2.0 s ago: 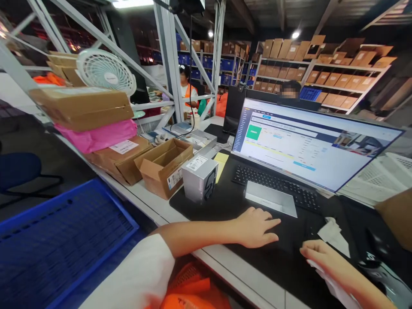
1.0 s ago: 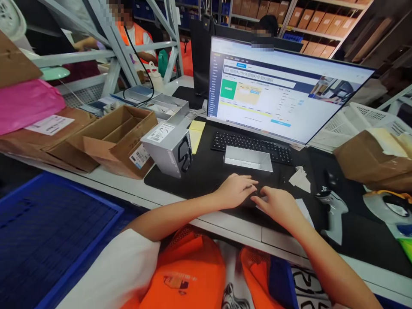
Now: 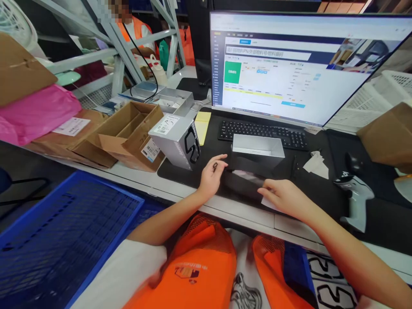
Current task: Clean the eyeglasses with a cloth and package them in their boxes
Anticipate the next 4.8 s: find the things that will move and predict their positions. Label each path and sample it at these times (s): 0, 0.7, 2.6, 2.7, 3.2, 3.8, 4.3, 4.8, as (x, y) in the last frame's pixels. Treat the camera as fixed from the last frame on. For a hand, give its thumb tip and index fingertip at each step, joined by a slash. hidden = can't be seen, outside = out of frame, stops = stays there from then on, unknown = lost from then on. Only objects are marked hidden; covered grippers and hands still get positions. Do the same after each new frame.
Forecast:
dark sunglasses lens: (245, 179) (234, 175) (248, 181) (248, 181) (244, 179) (240, 172) (243, 172) (269, 147)
thin white protective sleeve: (270, 203) (278, 176) hidden (320, 179) (318, 179) (316, 179) (317, 179) (319, 181)
left hand: (224, 163)/(226, 168) (233, 188)/(232, 164) (240, 187)/(251, 179) (240, 186)/(253, 179) (243, 180)/(249, 183) (241, 188)/(238, 182) (235, 186)/(231, 179) (263, 153)/(262, 145)
right hand: (259, 189)/(268, 198) (236, 174)/(240, 174) unknown

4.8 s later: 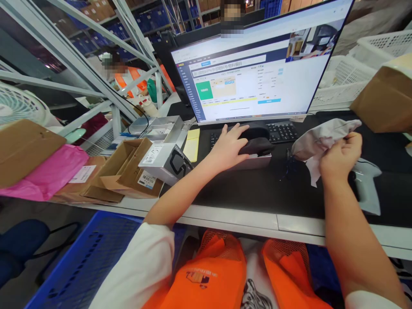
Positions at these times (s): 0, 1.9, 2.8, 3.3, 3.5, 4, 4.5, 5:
dark sunglasses lens: (255, 148) (235, 148) stops
grey drawstring pouch: (324, 137) (297, 147) (243, 184) (243, 185) (243, 185) (243, 181) (234, 172) (223, 177)
thin white protective sleeve: (313, 169) (292, 177) (273, 99) (244, 155) (242, 155) (246, 146) (265, 144) (265, 144)
left hand: (246, 156)/(243, 149) (292, 177)/(284, 134) (234, 195)/(241, 182) (232, 199)/(240, 185) (232, 199)/(240, 185) (233, 196)/(238, 182) (226, 183)/(234, 171) (210, 161)/(237, 189)
right hand: (335, 139)/(337, 136) (305, 144)/(304, 141) (297, 94)/(302, 92) (254, 159)/(259, 156) (245, 154)/(245, 148) (253, 151)/(254, 156) (238, 147)/(236, 142) (232, 172)/(230, 173)

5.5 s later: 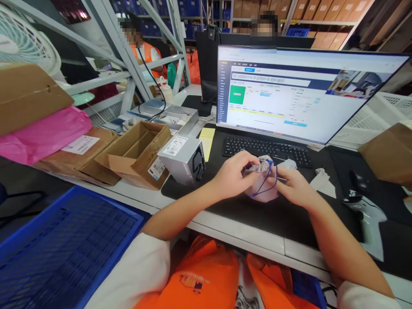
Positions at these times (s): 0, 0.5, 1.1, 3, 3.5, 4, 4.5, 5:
grey drawstring pouch: (263, 181) (264, 187) (270, 186) (267, 167) (271, 170) (264, 170) (265, 172) (274, 169)
black-armed clear eyeglasses: hidden hidden (276, 178) hidden hidden hidden (329, 152) (293, 157)
left hand: (260, 173)/(260, 168) (272, 180)/(273, 179) (271, 190)/(258, 184) (247, 152)/(247, 152) (267, 179)/(258, 169) (254, 165)/(253, 167) (256, 163)/(255, 164) (270, 167)/(272, 142)
right hand: (270, 179)/(266, 176) (275, 183)/(273, 178) (290, 192)/(294, 194) unknown

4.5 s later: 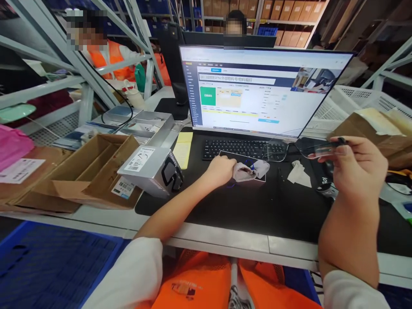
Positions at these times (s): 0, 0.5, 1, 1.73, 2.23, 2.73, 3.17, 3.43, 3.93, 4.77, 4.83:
black-armed clear eyeglasses: (296, 149) (265, 158) (250, 167) (256, 162) (240, 162) (249, 156) (252, 155) (253, 157) (250, 164) (259, 158) (256, 159)
light grey cleaning cloth: (299, 174) (299, 174) (299, 174) (299, 174) (301, 174) (324, 141) (267, 149) (264, 151) (261, 159) (272, 156) (265, 158)
left hand: (235, 165)/(234, 166) (244, 171)/(243, 144) (247, 169)/(243, 160) (241, 163)/(238, 155) (230, 156)/(227, 144) (233, 156)/(244, 139) (241, 159)/(247, 145) (242, 158)/(248, 146) (245, 161)/(252, 151) (242, 160)/(250, 147) (242, 160)/(250, 147)
right hand: (335, 146)/(332, 140) (295, 157)/(290, 151) (262, 171)/(258, 169) (294, 166)/(265, 167) (298, 150)/(301, 157) (335, 140)/(321, 148) (262, 168)/(257, 167) (259, 170)/(253, 165) (253, 176)/(249, 176) (268, 169)/(262, 170) (262, 174)/(259, 175)

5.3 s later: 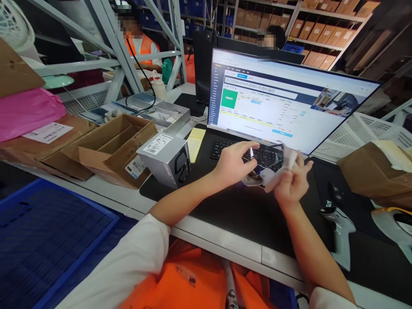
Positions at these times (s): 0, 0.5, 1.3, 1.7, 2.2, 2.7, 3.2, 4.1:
black-armed clear eyeglasses: (265, 160) (264, 171) (264, 174) (261, 171) (246, 145) (257, 151) (260, 148) (270, 170)
light grey cleaning cloth: (283, 167) (280, 173) (287, 174) (290, 174) (316, 173) (333, 196) (333, 196) hidden
white wet wipe: hidden hidden hidden hidden hidden hidden outside (283, 166)
left hand: (251, 156)/(258, 145) (263, 174)/(259, 153) (269, 175)/(264, 159) (271, 175)/(269, 158) (258, 147)/(252, 139) (265, 153)/(257, 142) (263, 152)/(256, 141) (273, 175)/(278, 165)
right hand: (287, 173)/(283, 177) (307, 167)/(281, 162) (289, 180)/(270, 167) (293, 177)/(269, 166) (318, 170)/(311, 171) (411, 216)/outside outside (293, 153)/(290, 155)

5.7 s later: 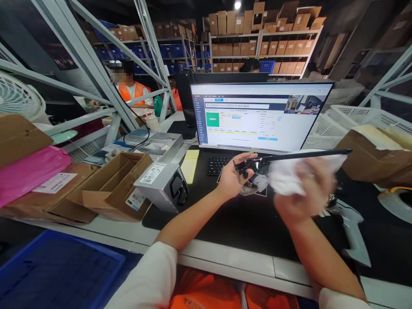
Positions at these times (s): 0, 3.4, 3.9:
black-armed clear eyeglasses: (257, 166) (240, 169) (233, 151)
white wet wipe: (296, 173) hidden (251, 162)
left hand: (254, 172)/(251, 155) (242, 171)/(234, 157) (230, 155)/(224, 151)

